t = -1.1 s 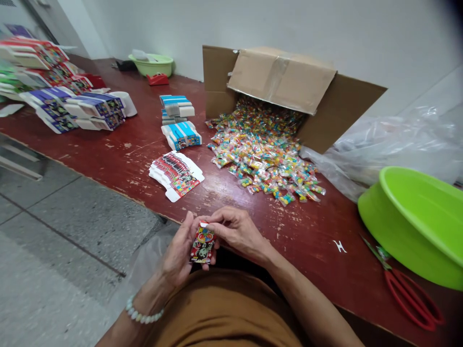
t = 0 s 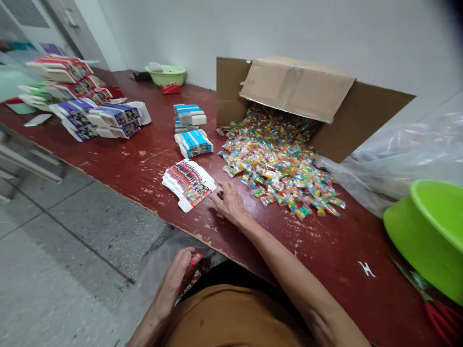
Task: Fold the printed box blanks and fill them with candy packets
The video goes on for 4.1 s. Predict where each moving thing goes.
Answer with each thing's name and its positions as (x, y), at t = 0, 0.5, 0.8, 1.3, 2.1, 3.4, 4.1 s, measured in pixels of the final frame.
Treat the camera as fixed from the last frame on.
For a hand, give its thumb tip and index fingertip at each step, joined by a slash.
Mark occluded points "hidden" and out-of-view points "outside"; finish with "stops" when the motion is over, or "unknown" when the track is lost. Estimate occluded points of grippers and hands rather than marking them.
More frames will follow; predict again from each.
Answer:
red printed candy box: (197, 194) (189, 194) (202, 195) (214, 257) (212, 238) (210, 249) (229, 278)
left hand: (190, 250)/(195, 253) (173, 238)/(171, 230) (159, 216)/(156, 208) (214, 259)/(233, 254) (214, 233)/(193, 214) (201, 219)/(220, 235) (228, 261)/(228, 253)
right hand: (209, 196)/(214, 186) (209, 190)/(212, 191) (224, 195)/(230, 197) (221, 216)/(223, 215) (214, 219)/(214, 214) (209, 224)/(212, 224) (256, 203)/(259, 197)

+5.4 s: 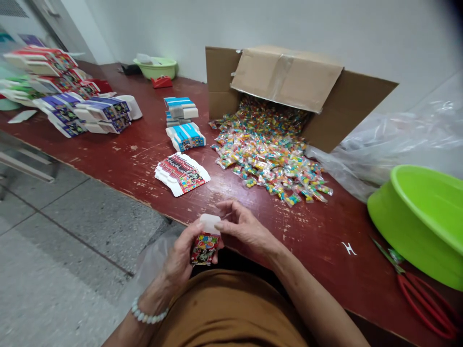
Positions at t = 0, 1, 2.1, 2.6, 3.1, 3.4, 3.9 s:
red printed candy box: (190, 180) (190, 180) (190, 180) (202, 211) (204, 230) (200, 222) (207, 230)
left hand: (208, 222)/(217, 226) (198, 210)/(218, 214) (173, 228)/(174, 223) (174, 209)/(181, 204) (218, 231)/(218, 234) (219, 222)/(214, 220) (209, 219)/(200, 210)
right hand: (215, 223)/(215, 212) (204, 233)/(200, 239) (196, 182)/(209, 176) (214, 188)/(215, 189) (213, 205)/(210, 198) (209, 211)/(209, 215) (210, 207)/(210, 209)

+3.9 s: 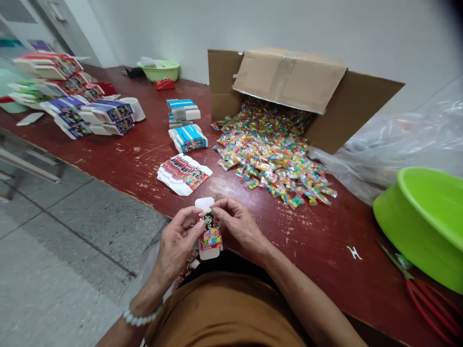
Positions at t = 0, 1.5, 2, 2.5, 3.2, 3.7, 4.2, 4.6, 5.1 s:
red printed candy box: (209, 232) (202, 233) (202, 236) (204, 237) (213, 268) (188, 270) (202, 259) (198, 250) (202, 251)
clear candy packet: hidden (250, 183) (250, 183) (250, 183) (246, 195) (243, 203) (205, 233) hidden hidden
left hand: (211, 221)/(202, 212) (200, 205)/(214, 207) unknown
right hand: (212, 209)/(212, 211) (207, 218)/(208, 221) (205, 217)/(205, 221) (207, 219)/(207, 224) (252, 187)/(245, 181) (245, 201)/(242, 196) (210, 224)/(207, 225) (212, 226)/(211, 216) (209, 232)/(207, 237)

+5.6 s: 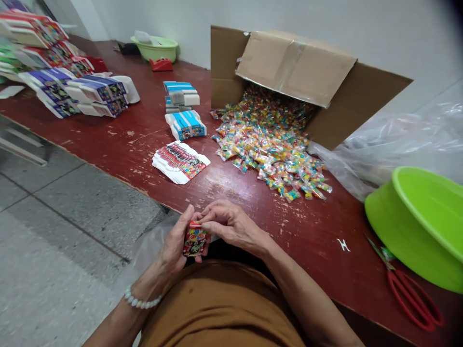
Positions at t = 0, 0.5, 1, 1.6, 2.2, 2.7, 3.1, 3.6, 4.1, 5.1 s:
red printed candy box: (195, 238) (186, 240) hidden hidden hidden hidden hidden hidden hidden hidden
red printed candy box: (192, 167) (192, 167) (196, 166) (208, 220) (214, 203) (211, 221) (206, 218) (206, 223) (208, 228) (190, 267)
left hand: (198, 206)/(207, 222) (183, 227)/(188, 234) (159, 209)/(155, 201) (217, 225)/(221, 225) (219, 209)/(204, 195) (209, 206)/(205, 207) (208, 204)/(207, 199) (201, 197)/(215, 200) (207, 201)/(217, 200) (192, 265)/(196, 254)
right hand: (201, 225)/(202, 228) (203, 174)/(205, 166) (207, 159)/(210, 161) (214, 190)/(211, 189) (215, 198)/(219, 200) (214, 199)/(219, 202) (213, 202)/(211, 205) (210, 206)/(209, 206) (213, 209)/(217, 215) (266, 190)/(264, 186)

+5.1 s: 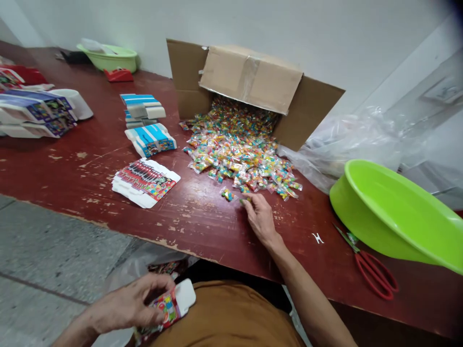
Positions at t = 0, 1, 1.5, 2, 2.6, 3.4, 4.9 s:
red printed candy box: (165, 309) (179, 268) (176, 267) (162, 273) hidden hidden hidden
red printed candy box: (160, 187) (160, 187) (160, 187) (160, 187) (163, 187) (165, 250) (179, 252)
left hand: (169, 305)/(174, 288) (187, 242)/(190, 237) (164, 229)/(192, 224) (166, 240)/(174, 233) (123, 251)/(119, 242) (185, 244)/(188, 248) (176, 236)/(174, 228)
right hand: (242, 200)/(240, 196) (184, 250)/(185, 242) (180, 242)/(183, 247) (164, 248)/(165, 248) (174, 178)/(179, 177) (175, 232)/(173, 212) (179, 222)/(185, 227)

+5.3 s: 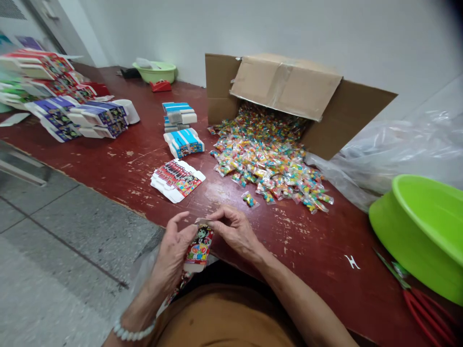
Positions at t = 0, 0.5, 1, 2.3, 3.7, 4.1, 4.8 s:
red printed candy box: (199, 246) (201, 244) (199, 246) (199, 230) (206, 249) (205, 248) (183, 265)
clear candy packet: (250, 200) (250, 200) (250, 200) (221, 228) hidden hidden hidden
left hand: (200, 225)/(195, 218) (197, 219)/(211, 220) (200, 223)/(210, 229) (200, 226)/(188, 219) (210, 216)/(219, 224) (201, 213)/(222, 219) (176, 251)/(182, 242)
right hand: (207, 223)/(207, 225) (202, 222)/(202, 224) (204, 224)/(205, 226) (226, 225)/(223, 227) (212, 234)/(210, 235) (208, 227)/(206, 228) (196, 184)/(200, 175)

